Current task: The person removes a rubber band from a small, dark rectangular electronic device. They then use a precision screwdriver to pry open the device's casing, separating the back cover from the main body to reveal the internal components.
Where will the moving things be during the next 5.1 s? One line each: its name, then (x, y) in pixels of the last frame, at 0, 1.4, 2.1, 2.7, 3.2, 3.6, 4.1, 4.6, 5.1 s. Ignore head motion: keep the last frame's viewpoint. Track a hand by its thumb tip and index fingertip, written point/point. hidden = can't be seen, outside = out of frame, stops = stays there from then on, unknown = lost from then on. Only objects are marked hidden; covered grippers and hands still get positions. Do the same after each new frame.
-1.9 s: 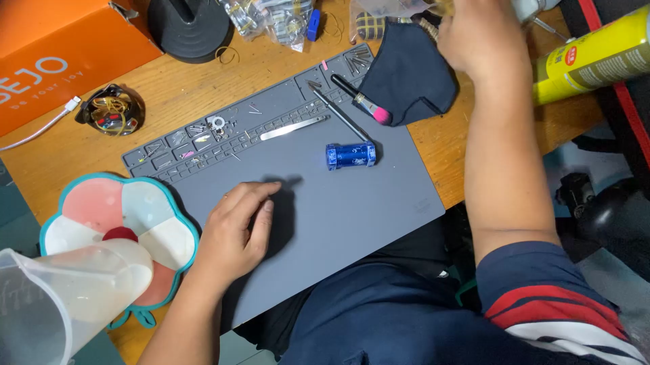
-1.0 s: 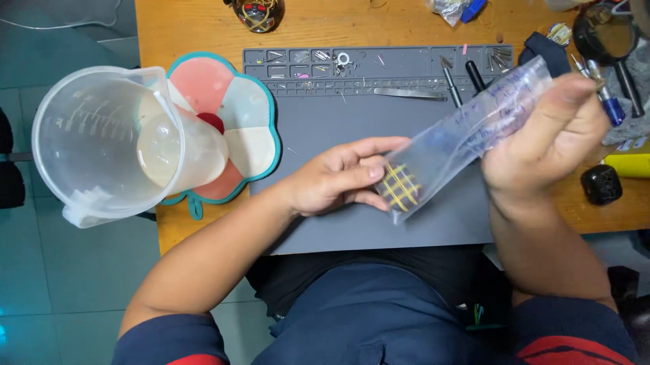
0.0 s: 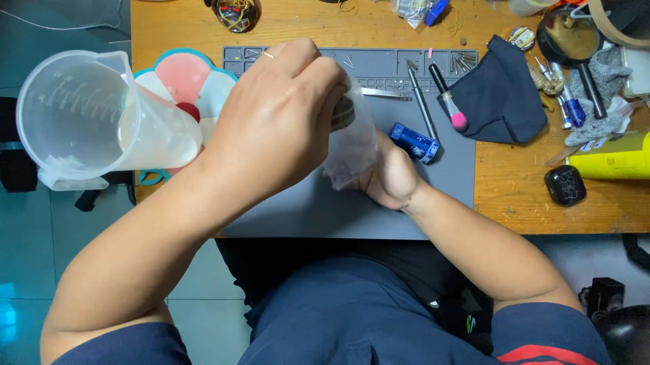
clear plastic zip bag: (350, 137) (347, 95) (361, 126) (503, 30) (490, 23) stops
dark smartwatch body: (341, 112) (331, 157) (331, 155) (331, 155) (329, 151) (329, 153) (329, 154) (332, 151) (331, 149)
blue watch case holder: (414, 143) (414, 143) (498, 79) (498, 94) stops
metal tweezers: (384, 93) (384, 93) (384, 93) (384, 93) (367, 86) (376, 20) (386, 18) stops
dark precision screwdriver: (422, 103) (422, 103) (422, 103) (422, 103) (422, 103) (422, 103) (410, 75) (426, 47) (417, 61)
screwdriver bit: (409, 66) (409, 66) (409, 66) (409, 66) (408, 63) (407, 61) (405, 58) (425, 42) (408, 63)
brush with pink bristles: (448, 97) (448, 97) (448, 97) (448, 97) (448, 97) (448, 97) (448, 97) (448, 97) (444, 83)
left hand: (327, 94)/(329, 99) (252, 59)/(269, 66) (281, 87)/(290, 83) (314, 118)/(319, 107) (340, 167)/(328, 139) (329, 173)/(338, 133) (328, 170)/(336, 136) (327, 162)/(342, 135) (329, 154)/(339, 134)
right hand: (370, 123)/(331, 129) (329, 181)/(315, 147) (488, 90)/(500, 49) (548, 25)/(543, 13) (385, 89)/(379, 65) (396, 25)/(387, 20) (405, 86)/(416, 65) (428, 46)/(421, 50) (408, 59)/(409, 55)

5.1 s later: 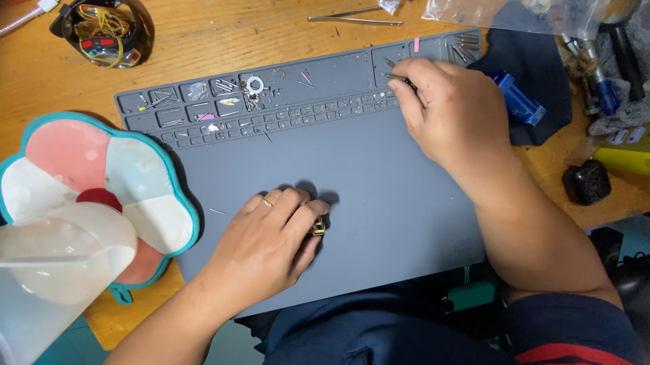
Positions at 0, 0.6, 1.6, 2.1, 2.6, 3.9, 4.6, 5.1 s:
dark smartwatch body: (316, 224) (318, 222) (314, 230) (299, 219) (294, 236) (297, 208) stops
dark precision screwdriver: (411, 85) hidden (409, 243) (361, 245) (314, 232) (315, 230) (320, 219) (318, 220)
screwdriver bit: (433, 144) (433, 144) (355, 208) (318, 220) (284, 211) (307, 227) (296, 220) (299, 225)
brush with pink bristles: (448, 109) (441, 88) (460, 112) stops
left hand: (315, 234)/(322, 207) (319, 232)/(325, 205) (334, 263)/(327, 221) (302, 243)/(315, 232) (279, 232)/(296, 202) (311, 244)/(316, 212) (298, 229)/(314, 201) (300, 231)/(314, 204)
right hand: (397, 81)/(396, 73) (436, 95)/(429, 68) (357, 208)/(358, 182) (322, 228)/(322, 209) (317, 229)/(307, 212) (317, 231)/(299, 216) (328, 221)/(324, 211) (325, 225)/(312, 209)

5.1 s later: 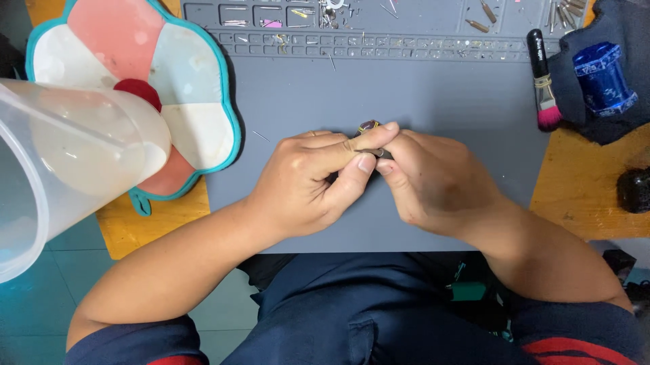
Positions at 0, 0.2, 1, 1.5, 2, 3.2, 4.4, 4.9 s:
dark smartwatch body: (369, 129) (368, 128) (372, 146) (371, 140) (370, 153) (375, 141) (378, 150) (376, 153)
dark precision screwdriver: (383, 154) (382, 154) (447, 102) (481, 99) stops
screwdriver bit: (366, 151) (365, 149) (422, 81) (440, 58) stops
left hand: (367, 157)/(392, 129) (366, 155)/(393, 141) (387, 177)/(368, 110) (366, 167)/(382, 110) (362, 173)/(391, 120) (370, 170)/(385, 109) (379, 180)/(385, 122) (378, 180)/(387, 127)
right hand: (387, 162)/(371, 145) (387, 159)/(381, 147) (432, 104)/(451, 99) (393, 142)/(396, 144) (392, 152)/(396, 151) (397, 147)/(399, 144) (398, 149)/(407, 150) (395, 152)/(405, 151)

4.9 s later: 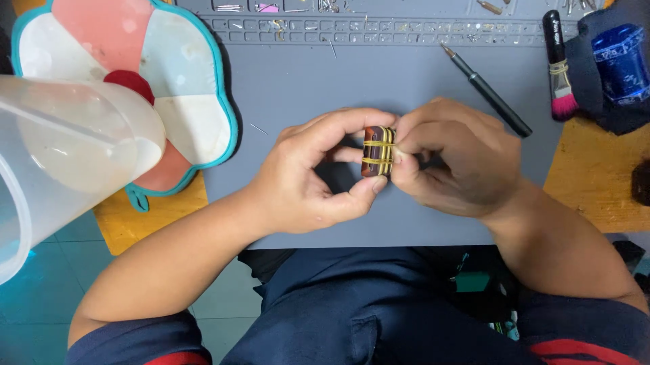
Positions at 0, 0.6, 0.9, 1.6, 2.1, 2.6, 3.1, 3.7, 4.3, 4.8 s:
dark smartwatch body: (378, 151) (375, 146) (375, 149) (375, 140) (377, 139) (361, 124) (356, 120) (338, 96) (337, 107) (335, 107)
yellow rubber band: (384, 145) (386, 154) (390, 144) (399, 130) (397, 143) (376, 134) (366, 137) hidden hidden hidden
left hand: (379, 180)/(389, 124) (380, 179)/(384, 114) (374, 180)/(381, 110) (359, 138)/(391, 115) (360, 147)/(390, 114) (346, 118)/(377, 108) (340, 119)/(362, 94) (325, 98)/(337, 69) (326, 107)/(341, 81) (324, 100)/(338, 78)
right hand: (397, 151)/(408, 148) (404, 163)/(436, 170) (408, 144)/(443, 169) (418, 126)/(443, 145) (416, 133)/(437, 121) (390, 145)/(398, 114) (380, 138)/(379, 137) (451, 82)/(439, 59) unknown

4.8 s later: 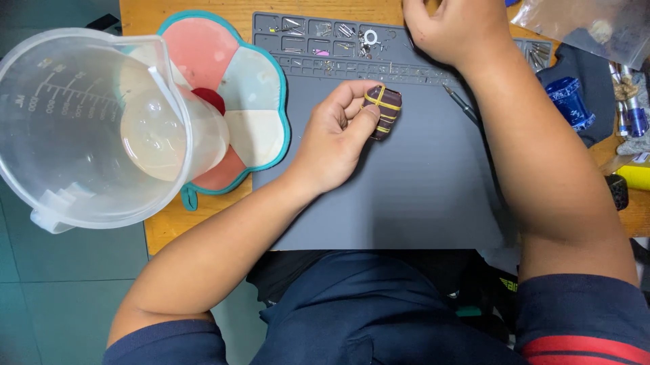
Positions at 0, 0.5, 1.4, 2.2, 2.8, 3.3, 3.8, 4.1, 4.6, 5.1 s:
dark smartwatch body: (382, 113) (385, 105) (411, 132) (416, 139) (413, 142) (413, 145) (412, 138) (411, 137) (409, 152) (417, 135)
yellow rubber band: (380, 96) (376, 90) (409, 140) (419, 146) (416, 151) (418, 150) (423, 146) (419, 143) (421, 129) (425, 142)
left hand: (376, 106)/(385, 93) (376, 104)/(382, 87) (410, 163)/(424, 104) (415, 168)/(428, 113) (414, 170)/(428, 117) (413, 172)/(427, 119) (420, 165)/(423, 132) (417, 164)/(419, 135) (417, 183)/(423, 132) (405, 136)/(408, 114)

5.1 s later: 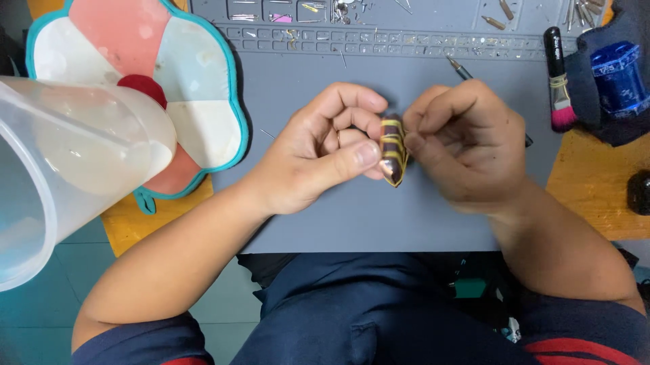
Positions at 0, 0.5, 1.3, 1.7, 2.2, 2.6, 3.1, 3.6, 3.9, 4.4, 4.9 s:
dark smartwatch body: (392, 151) (353, 117) (354, 102) (385, 119) (397, 137) (396, 137) (392, 137) (394, 138) (390, 136) (395, 161) (367, 125)
yellow rubber band: (404, 157) (396, 114) hidden hidden hidden hidden hidden hidden hidden hidden hidden
yellow rubber band: hidden hidden (360, 122) (389, 139) (396, 158) (395, 159) (390, 158) (395, 159) (400, 158) (410, 169) (460, 106)
left hand: (375, 155)/(383, 120) (361, 133)/(365, 89) (335, 110)/(354, 46) (366, 137)/(379, 72) (381, 160)/(402, 95) (383, 160)/(403, 98) (379, 158)/(400, 95) (382, 160)/(403, 95) (384, 158)/(392, 100) (391, 182)/(416, 130) (363, 119)/(367, 113)
right hand: (412, 134)/(433, 129) (420, 106)/(441, 101) (432, 43)/(435, 7) (407, 143)/(421, 125) (411, 159)/(411, 151) (411, 155)/(409, 157) (406, 154)/(408, 155) (409, 156)/(416, 154) (413, 162)/(421, 164) (418, 161)/(443, 178) (470, 98)/(480, 106)

